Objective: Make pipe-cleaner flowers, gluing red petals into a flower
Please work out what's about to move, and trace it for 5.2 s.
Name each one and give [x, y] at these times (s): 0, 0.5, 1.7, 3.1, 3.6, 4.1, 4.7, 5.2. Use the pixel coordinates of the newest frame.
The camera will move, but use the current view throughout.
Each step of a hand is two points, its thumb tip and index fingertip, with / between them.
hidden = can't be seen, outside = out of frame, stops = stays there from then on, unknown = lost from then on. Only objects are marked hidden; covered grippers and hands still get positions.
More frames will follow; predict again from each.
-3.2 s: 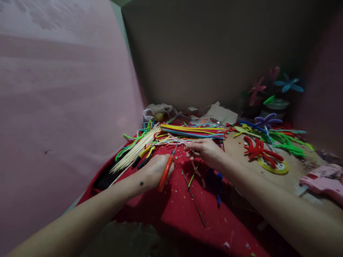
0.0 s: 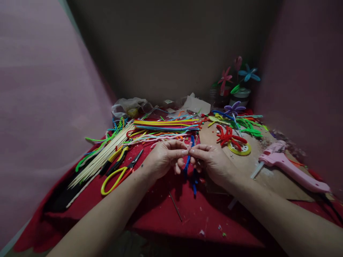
short pink pipe-cleaner piece: [189, 149] [187, 151] [188, 154] [189, 155] stops
left hand: [189, 153]/[188, 150] [188, 152]/[187, 150] [187, 158]/[187, 159] [187, 161]/[188, 163] [190, 157]/[188, 155] [190, 161]/[192, 154] [191, 158]/[189, 157] [188, 155]/[186, 157]
right hand: [189, 151]/[191, 158] [188, 155]/[188, 158] [187, 156]/[188, 161] [189, 161]/[190, 158] [188, 159]/[190, 162] [188, 161]/[191, 166] [189, 163]/[193, 171] [189, 161]/[192, 165]

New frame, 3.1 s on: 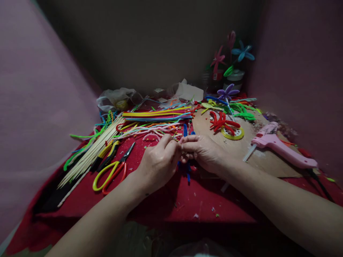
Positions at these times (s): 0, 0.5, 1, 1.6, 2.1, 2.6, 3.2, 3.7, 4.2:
short pink pipe-cleaner piece: [180, 143] [179, 144] [180, 146] [180, 147] [178, 146] [176, 148] [178, 145] [180, 149] [179, 151]
left hand: [178, 150]/[179, 152] [180, 146]/[179, 144] [181, 149]/[183, 143] [182, 147]/[179, 146] [178, 144]/[175, 145] [176, 146]/[175, 145] [176, 146]/[178, 134] [178, 154]/[181, 154] [176, 155]/[182, 160]
right hand: [179, 150]/[181, 146] [179, 148]/[180, 150] [179, 150]/[182, 155] [180, 151]/[184, 160] [179, 150]/[182, 154] [178, 151]/[179, 157] [179, 146]/[184, 151] [181, 154]/[183, 157] [181, 156]/[188, 160]

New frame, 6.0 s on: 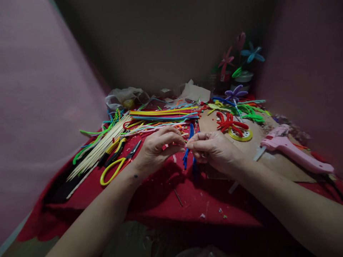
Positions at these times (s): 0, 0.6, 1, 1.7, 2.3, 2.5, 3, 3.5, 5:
left hand: [184, 149]/[186, 147] [187, 145]/[186, 144] [184, 148]/[187, 147] [184, 143]/[180, 134] [182, 143]/[182, 146] [188, 151]/[190, 146] [183, 148]/[183, 150] [185, 146]/[182, 151] [184, 147]/[185, 148]

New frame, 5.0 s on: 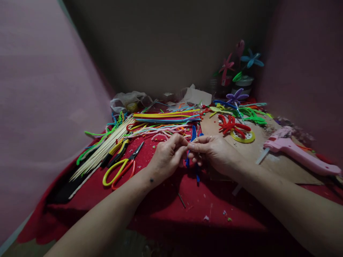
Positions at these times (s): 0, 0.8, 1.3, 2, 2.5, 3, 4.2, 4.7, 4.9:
short pink pipe-cleaner piece: [188, 145] [188, 145] [188, 142] [189, 141] [192, 140] [191, 136] [191, 139] [191, 140] [192, 141]
thin dark wire stem: [181, 199] [181, 199] [181, 199] [162, 179] [167, 159] [181, 144] [182, 143] [187, 142] [177, 145]
left hand: [187, 147]/[187, 148] [185, 150]/[187, 152] [168, 164]/[159, 175] [158, 173]/[155, 183] [167, 148]/[164, 151] [186, 134]/[185, 136] [187, 142]/[192, 144] [192, 146]/[191, 143] [190, 147]/[189, 147]
right hand: [187, 146]/[190, 151] [188, 147]/[191, 150] [190, 141]/[193, 144] [192, 141]/[196, 144] [192, 139]/[195, 144] [195, 137]/[197, 141] [192, 139]/[195, 144] [193, 140]/[196, 144] [193, 143]/[196, 146]

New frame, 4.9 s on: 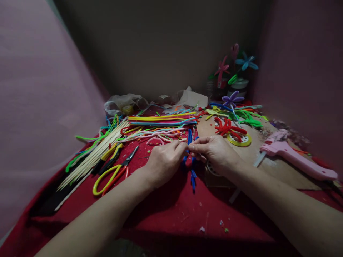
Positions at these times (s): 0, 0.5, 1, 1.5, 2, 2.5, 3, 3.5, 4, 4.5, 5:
short pink pipe-cleaner piece: [188, 146] [188, 147] [185, 144] [185, 143] [186, 144] [187, 144] [181, 136] [177, 135] [176, 136] [176, 140] [176, 142]
thin dark wire stem: [171, 151] [143, 158] hidden hidden hidden hidden hidden hidden hidden hidden hidden
tape roll with white perforated core: [215, 168] [215, 168] [215, 168] [215, 168] [215, 168] [215, 168] [215, 168] [215, 166] [209, 156] [186, 148] [197, 158]
left hand: [185, 153]/[184, 152] [184, 154]/[183, 154] [182, 151]/[181, 153] [182, 151]/[183, 154] [184, 152]/[186, 154] [187, 149]/[188, 153] [180, 139]/[181, 144] [178, 138]/[175, 144] [178, 140]/[176, 143] [178, 142]/[177, 148] [178, 143]/[174, 147]
right hand: [188, 148]/[191, 152] [188, 148]/[191, 150] [188, 142]/[188, 145] [186, 144]/[188, 150] [187, 144]/[191, 151] [189, 137]/[191, 148] [196, 141]/[196, 145] [216, 173]/[205, 158] [206, 161]/[201, 137] [180, 154]/[178, 128] [183, 152]/[180, 154]

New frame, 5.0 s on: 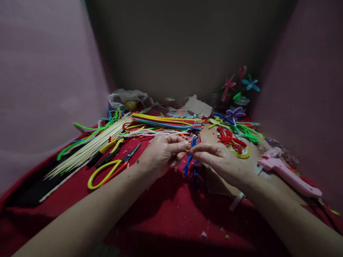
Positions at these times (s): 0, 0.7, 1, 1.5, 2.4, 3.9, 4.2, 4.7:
short pink pipe-cleaner piece: [190, 144] [189, 140] [193, 145] [194, 146] [196, 146] [200, 144] stops
tape roll with white perforated core: [206, 162] [212, 160] [209, 161] [208, 163] [210, 165] stops
left hand: [192, 145]/[187, 149] [192, 143]/[190, 147] [196, 145]/[192, 151] [197, 146]/[191, 152] [197, 150]/[192, 156] [195, 152]/[204, 146] [193, 151]/[200, 149] [198, 149]/[199, 147]
right hand: [194, 154]/[190, 156] [200, 146]/[199, 151] [196, 147]/[196, 151] [195, 147]/[198, 155] [196, 150]/[193, 148] [199, 148]/[200, 144] [198, 148]/[198, 143] [201, 149]/[198, 146]

